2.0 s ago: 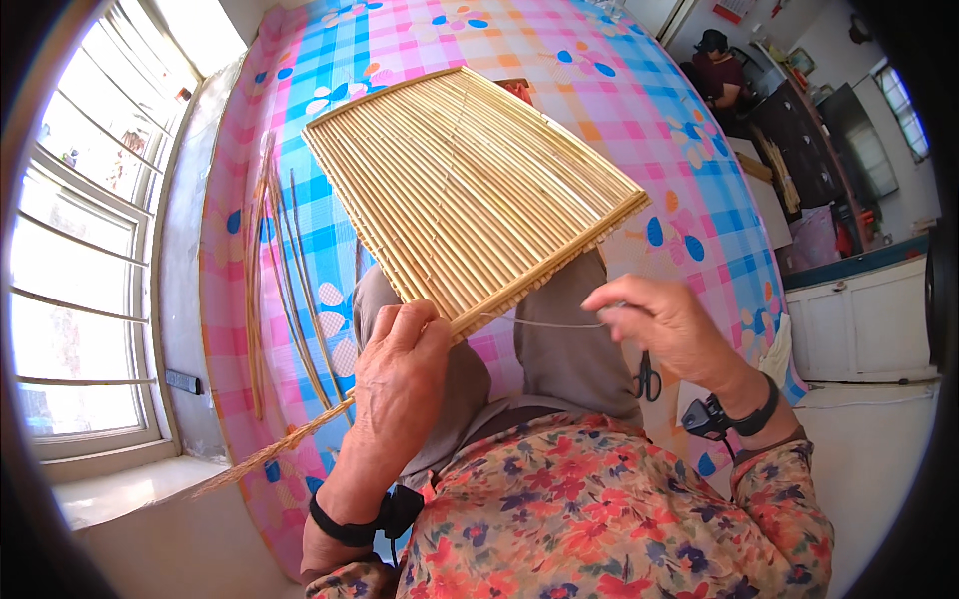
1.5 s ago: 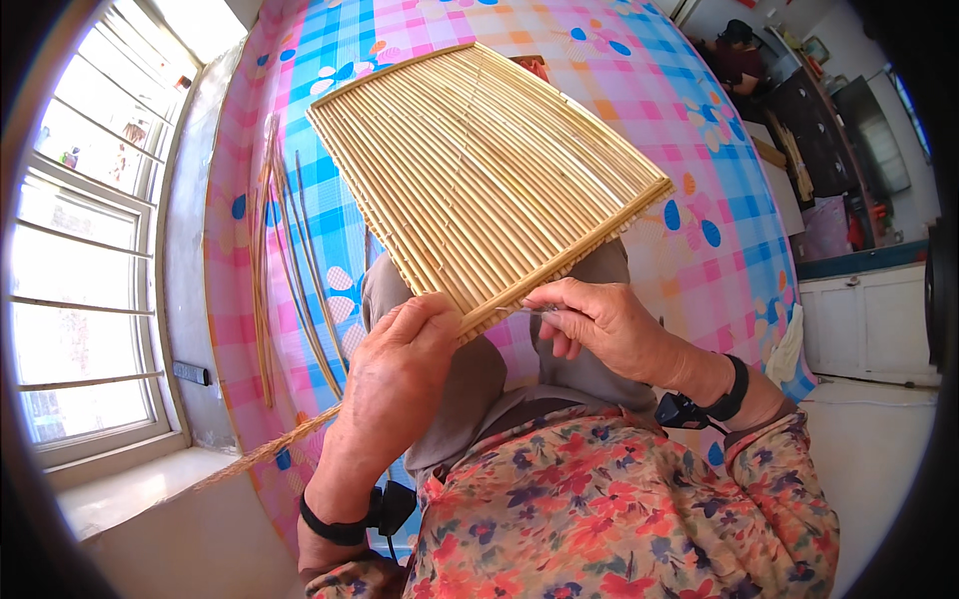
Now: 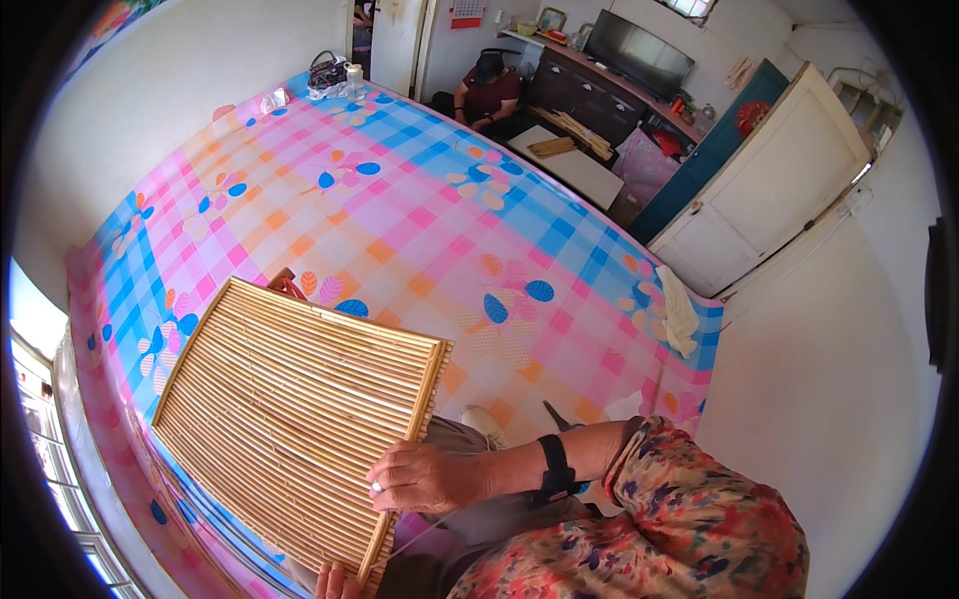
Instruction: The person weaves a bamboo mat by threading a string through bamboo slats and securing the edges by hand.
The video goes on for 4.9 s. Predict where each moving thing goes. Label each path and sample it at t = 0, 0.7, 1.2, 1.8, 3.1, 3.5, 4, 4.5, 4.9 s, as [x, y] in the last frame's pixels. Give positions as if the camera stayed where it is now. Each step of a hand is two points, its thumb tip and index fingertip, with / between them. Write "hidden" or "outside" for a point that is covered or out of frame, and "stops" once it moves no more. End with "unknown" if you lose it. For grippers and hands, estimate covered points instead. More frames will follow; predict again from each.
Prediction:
woven bamboo slat mat: [300, 412] [298, 424] [300, 418] [289, 448] [292, 440] [296, 449] [292, 449] [277, 442] [271, 429]
thin white string: [423, 532] [452, 508] [439, 493] [422, 472] [438, 466] [440, 465] [441, 464] hidden hidden
left hand: [358, 593]/[354, 579] [369, 580]/[360, 559] [363, 589]/[353, 571] [365, 568]/[357, 549] [362, 567]/[354, 561] [362, 580]/[347, 562] [362, 579]/[354, 571] [363, 574]/[349, 559] [380, 558]/[365, 538]
right hand: [390, 510]/[378, 504] [387, 495]/[375, 488] [394, 524]/[364, 520] [425, 519]/[415, 512] [407, 527]/[390, 524] [411, 525]/[398, 522] [414, 525]/[402, 521] [385, 524]/[371, 522] [387, 515]/[376, 514]

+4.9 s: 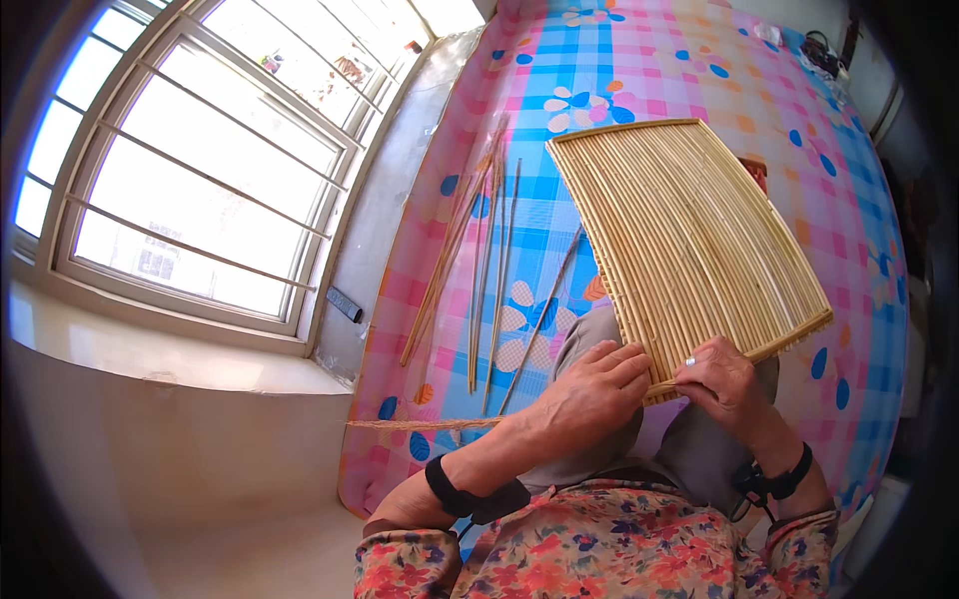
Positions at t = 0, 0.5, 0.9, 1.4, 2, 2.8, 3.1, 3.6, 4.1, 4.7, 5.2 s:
woven bamboo slat mat: [686, 247] [686, 233] [716, 273] [706, 275] [700, 275] [702, 270] [702, 269] [702, 269] [694, 258] [730, 213] [742, 215]
thin white string: hidden hidden [727, 440] [761, 416] [756, 413] [759, 406] [759, 403] [704, 413] [730, 454] stops
left hand: [630, 407]/[649, 385] [644, 412]/[655, 388] [634, 408]/[656, 383] [626, 399]/[650, 387] [624, 399]/[644, 387] [630, 398]/[652, 385] [638, 395]/[656, 381] [547, 411]/[562, 394] [576, 323]/[581, 325] [536, 291]/[547, 297] [611, 198]/[622, 222]
right hand: [681, 393]/[686, 384] [683, 389]/[686, 382] [709, 381]/[715, 370] [689, 417]/[692, 397] [684, 426]/[686, 399] [686, 417]/[688, 392] [692, 416]/[693, 392] [719, 436]/[717, 425] [694, 371]/[660, 372] [798, 281]/[779, 272] [815, 300]/[805, 297]

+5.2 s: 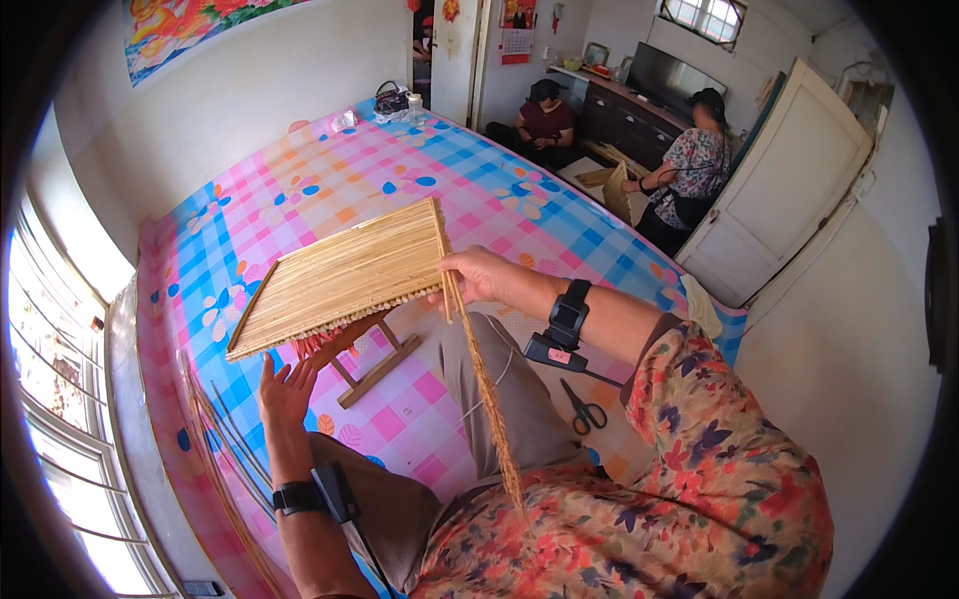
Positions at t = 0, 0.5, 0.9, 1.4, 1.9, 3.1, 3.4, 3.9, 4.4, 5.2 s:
woven bamboo slat mat: [348, 277] [362, 279] [318, 308] [316, 487] [303, 452] [259, 492] [277, 510] [238, 490] [307, 506] [287, 472]
left hand: [267, 350]/[293, 361] [288, 328]/[305, 331] [276, 403]/[274, 388] [376, 594]/[371, 569] [300, 474]/[274, 440] [232, 381]/[223, 387] [240, 373]/[233, 380] [166, 375]/[167, 380] [163, 361]/[166, 370] [206, 317]/[198, 318]
right hand: [434, 264]/[433, 272] [463, 275]/[460, 281] [466, 291]/[465, 296] [399, 360]/[388, 354] [352, 373]/[344, 357] [334, 451]/[339, 439] [343, 486]/[343, 465] [383, 562]/[356, 534] [415, 486]/[396, 470] [299, 269]/[287, 256]

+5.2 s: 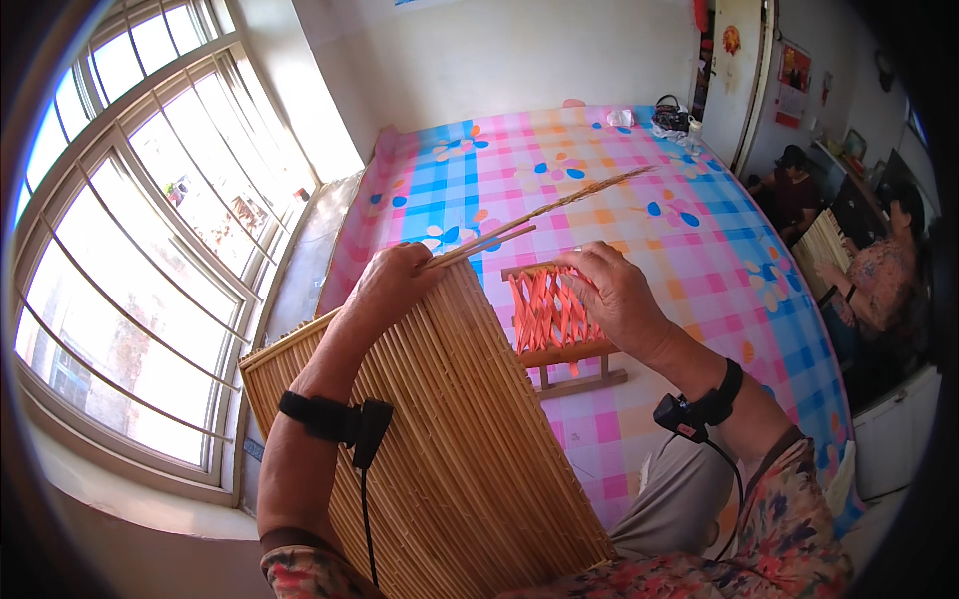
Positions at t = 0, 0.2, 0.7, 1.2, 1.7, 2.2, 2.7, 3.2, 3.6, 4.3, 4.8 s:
left hand: [440, 271]/[428, 265] [437, 272]/[434, 258] [427, 276]/[423, 262] stops
right hand: [568, 280]/[561, 261] [535, 259]/[530, 240] [527, 256]/[519, 239] [523, 251]/[516, 235] [512, 248]/[502, 229] stops

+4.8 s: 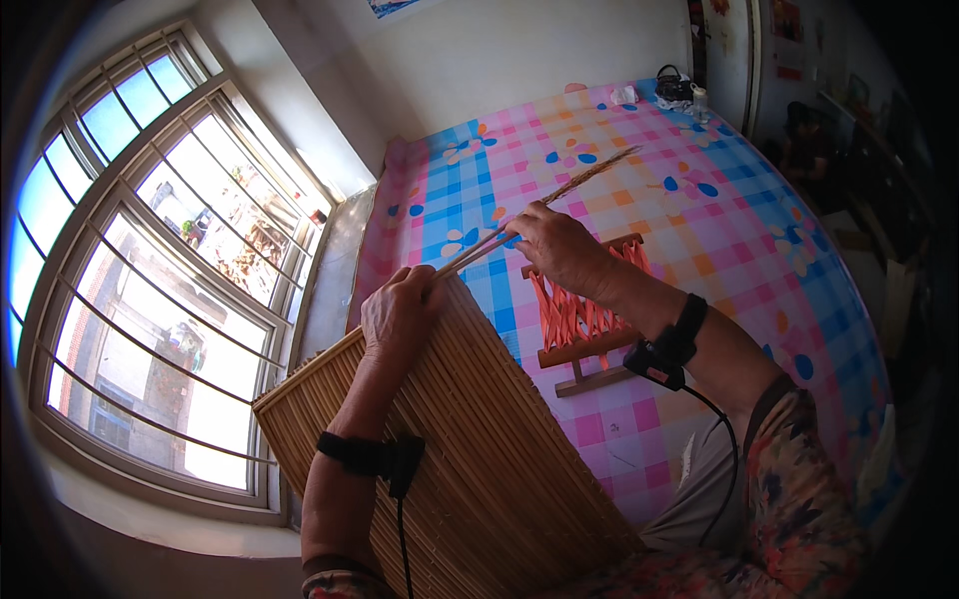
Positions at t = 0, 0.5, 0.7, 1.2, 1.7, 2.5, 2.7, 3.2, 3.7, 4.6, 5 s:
left hand: [438, 284]/[431, 278] [438, 287]/[429, 279] [440, 285]/[432, 277] [440, 284]/[432, 278] [440, 285]/[433, 277] [439, 284]/[432, 279] [441, 283]/[433, 277] [441, 281]/[434, 276] [442, 279]/[433, 279] [455, 282]/[447, 273] [447, 286]/[451, 269]
right hand: [520, 243]/[508, 228] [524, 240]/[511, 227] [523, 242]/[510, 231] [518, 245]/[510, 233] [516, 249]/[511, 234] [514, 248]/[508, 230] [515, 247]/[510, 229] [512, 247]/[511, 233] [518, 296]/[506, 284] [488, 362]/[489, 358] [486, 360]/[480, 354]

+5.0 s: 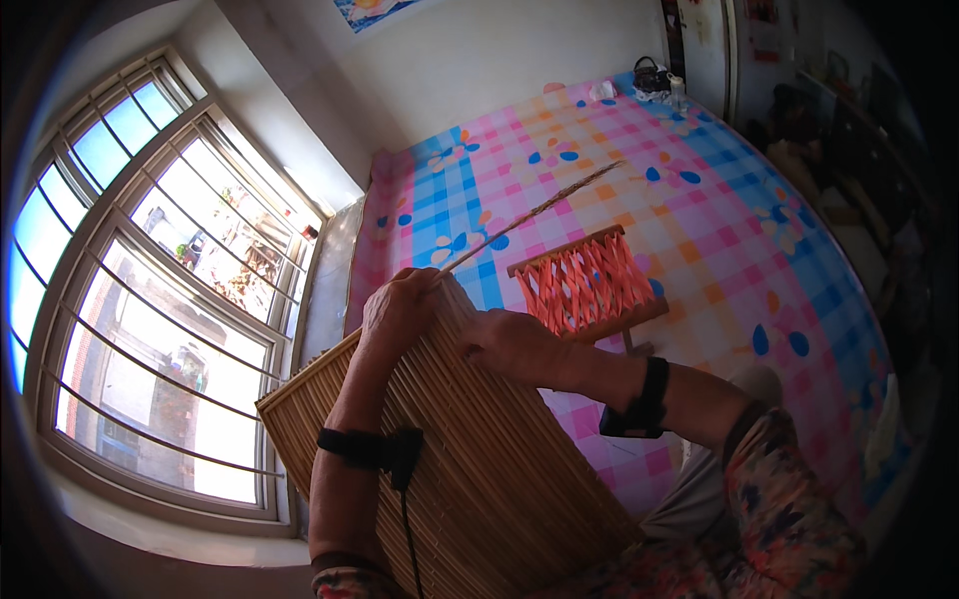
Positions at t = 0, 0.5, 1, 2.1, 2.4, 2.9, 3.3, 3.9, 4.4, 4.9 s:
left hand: [431, 289]/[434, 273] [436, 278]/[435, 271] [437, 277]/[431, 275] [433, 280]/[434, 265] [433, 276]/[435, 267] [425, 276]/[424, 270] [416, 278]/[414, 273] [406, 279]/[407, 278] [412, 279]/[408, 274] [417, 277]/[413, 272]
right hand: [472, 357]/[467, 351] [485, 346]/[474, 334] [482, 342]/[477, 328] [471, 327]/[479, 314] [477, 329]/[481, 318] [463, 337]/[457, 316] [459, 327]/[451, 310] [485, 238]/[482, 229] [488, 237]/[488, 230] [500, 254]/[499, 245]

